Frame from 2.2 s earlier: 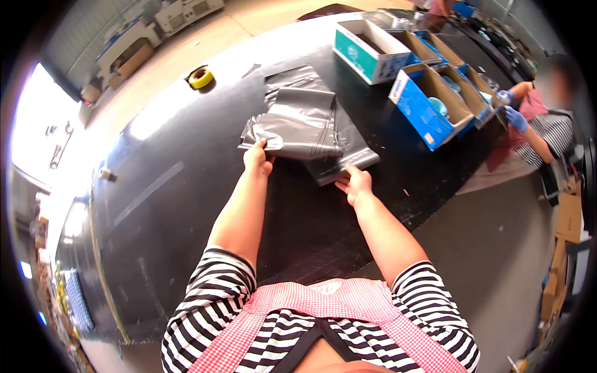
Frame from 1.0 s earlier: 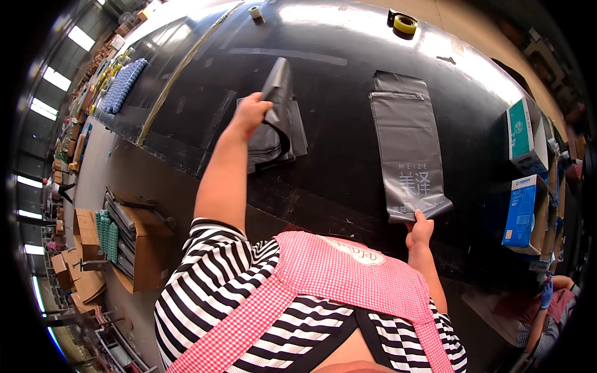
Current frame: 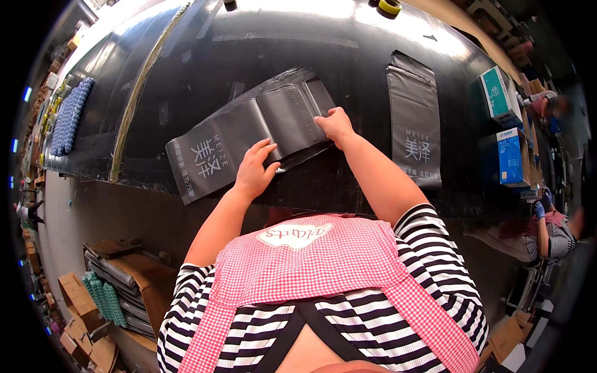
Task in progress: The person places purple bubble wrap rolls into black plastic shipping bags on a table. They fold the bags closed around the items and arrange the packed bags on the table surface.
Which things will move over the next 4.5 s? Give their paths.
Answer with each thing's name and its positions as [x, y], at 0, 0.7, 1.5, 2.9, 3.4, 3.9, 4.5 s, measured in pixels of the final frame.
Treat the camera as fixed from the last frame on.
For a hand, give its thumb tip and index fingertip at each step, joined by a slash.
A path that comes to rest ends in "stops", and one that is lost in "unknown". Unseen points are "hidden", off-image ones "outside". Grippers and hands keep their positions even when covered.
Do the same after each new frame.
thick stack of gray shipping bags: [252, 132] [253, 130] [226, 142] [253, 131] [259, 132] [279, 108] [316, 85]
left hand: [276, 164]/[273, 145] [207, 163]/[208, 158] [183, 181]/[178, 172] [201, 149]/[190, 144] [197, 182]/[194, 179] [258, 168]/[259, 166] [307, 142]/[313, 150]
right hand: [316, 120]/[327, 115] [321, 140]/[324, 127] [234, 127]/[213, 123] [321, 114]/[323, 112] [335, 99]/[346, 89] [425, 116]/[430, 108] [407, 91]/[408, 80]

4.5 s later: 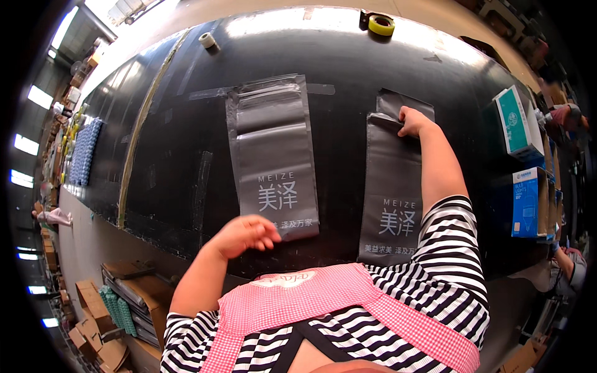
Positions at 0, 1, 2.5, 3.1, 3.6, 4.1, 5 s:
thick stack of gray shipping bags: [274, 157] [280, 159] [388, 142] [397, 181] [348, 170] [200, 199] [68, 261]
thin stack of gray shipping bags: [396, 177] [390, 231] [430, 242] [407, 193] [346, 180] [165, 236] [73, 262]
left hand: [261, 224]/[272, 229] [258, 109]/[257, 97] [385, 132]/[381, 121] [397, 142]/[383, 140] [337, 135]/[331, 121] [167, 226]/[158, 198] [74, 274]/[72, 268]
right hand: [400, 135]/[403, 121] [406, 329]/[404, 328] [467, 195]/[486, 169] [415, 233]/[432, 230] [369, 222]/[374, 212] [255, 214]/[246, 173] [84, 251]/[83, 249]

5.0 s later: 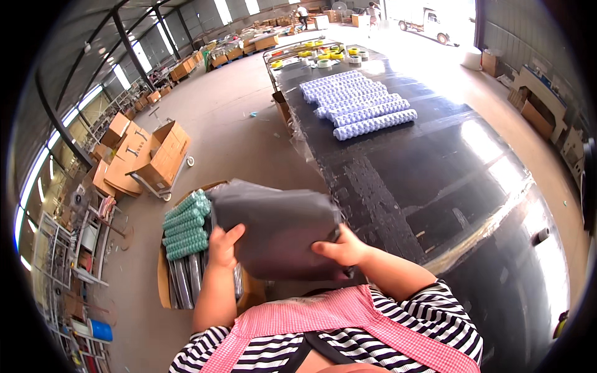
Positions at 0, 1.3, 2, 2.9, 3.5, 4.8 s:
thick stack of gray shipping bags: [278, 231] [335, 95] [420, 139] [422, 144] [409, 136] [409, 154]
thin stack of gray shipping bags: [278, 233] [333, 96] [418, 141] [420, 145] [409, 136] hidden
left hand: [242, 227]/[243, 205] [319, 90]/[330, 84] [391, 156]/[399, 155] [383, 152]/[394, 150] [384, 149]/[391, 152] [424, 142]/[420, 134]
right hand: [315, 247]/[306, 232] [329, 120]/[335, 111] [415, 158]/[425, 159] [454, 137]/[458, 137] [388, 153]/[392, 147] [357, 180]/[360, 177]

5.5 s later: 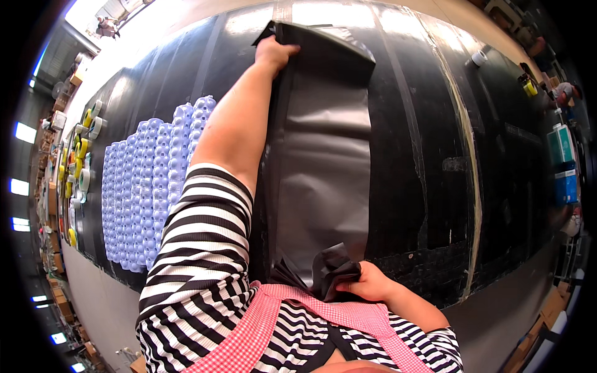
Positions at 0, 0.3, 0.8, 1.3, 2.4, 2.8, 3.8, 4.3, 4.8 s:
thick stack of gray shipping bags: [320, 159] [313, 157] [314, 182] [311, 191] [316, 144] [317, 134] [321, 188] stops
purple bubble roll: [233, 193] [233, 193] [233, 193] [233, 193] [233, 193] [233, 193] [232, 202] [241, 286] [296, 309]
left hand: [299, 49]/[287, 43] [275, 45]/[248, 30] [298, 281]/[301, 249] [306, 305]/[293, 276] [277, 28]/[258, 36] [309, 18]/[294, 5] [254, 199]/[222, 158] [228, 250]/[273, 227] [275, 228]/[320, 212]
right hand: [338, 287]/[331, 280] [336, 280]/[326, 272] [352, 315]/[331, 298] [318, 254]/[330, 221] [317, 269]/[332, 245] [318, 268]/[333, 244] [321, 256]/[333, 227] [305, 289]/[301, 268] [332, 328]/[322, 288]

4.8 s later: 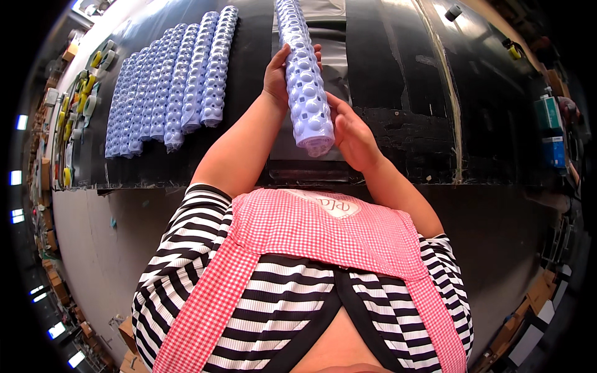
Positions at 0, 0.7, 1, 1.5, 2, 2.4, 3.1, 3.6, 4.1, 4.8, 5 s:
purple bubble roll: [303, 75] [332, 71] [319, 58] [381, 104] [398, 111] [374, 129] [405, 136] [349, 192] [321, 131] [313, 127] [313, 127]
gray plastic shipping bag: hidden hidden hidden hidden hidden hidden [313, 77] [317, 64] [317, 15] [331, 32] [354, 59]
left hand: [287, 45]/[319, 49] [309, 38]/[335, 45] [317, 54]/[327, 44] [363, 118]/[354, 34] [366, 111]/[325, 26] [336, 76]/[330, 55] [301, 161]/[306, 151] [313, 129]/[314, 126] [320, 49]/[322, 45] [313, 77]/[312, 74] [321, 123]/[322, 120]
right hand: [334, 116]/[322, 95] [351, 136]/[364, 88] [365, 133]/[370, 106] [432, 173]/[427, 156] [449, 183]/[445, 166] [447, 205]/[418, 195] [397, 202]/[400, 175] [366, 265]/[382, 239] [309, 187]/[333, 159] [343, 87]/[342, 82] [364, 137]/[363, 125]

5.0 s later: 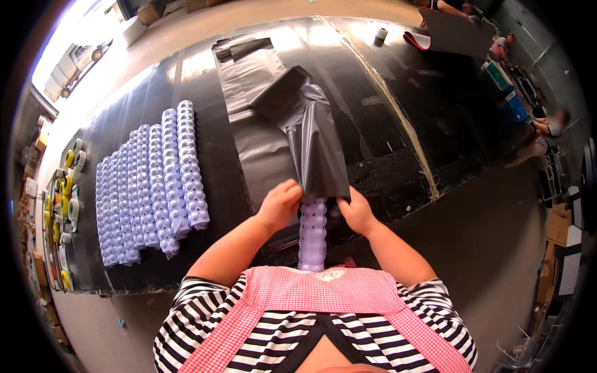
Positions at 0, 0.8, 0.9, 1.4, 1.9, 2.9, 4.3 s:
gray plastic shipping bag: [308, 131] [353, 152] [352, 152] [348, 149] [346, 157] [336, 141] [307, 189]
gray plastic shipping bag: [264, 145] [264, 145] [264, 145] [264, 145] [287, 135] [282, 139] [266, 176]
left hand: [297, 200]/[298, 197] [328, 266]/[321, 259] [331, 263]/[326, 258] [318, 243]/[321, 237] [273, 194]/[262, 187] [287, 247]/[278, 230] [310, 244]/[307, 237]
right hand: [338, 198]/[334, 188] [367, 265]/[359, 266] [360, 248]/[354, 249] [364, 251]/[353, 245] [370, 258]/[364, 252] [335, 111]/[364, 101] [363, 261]/[356, 249]

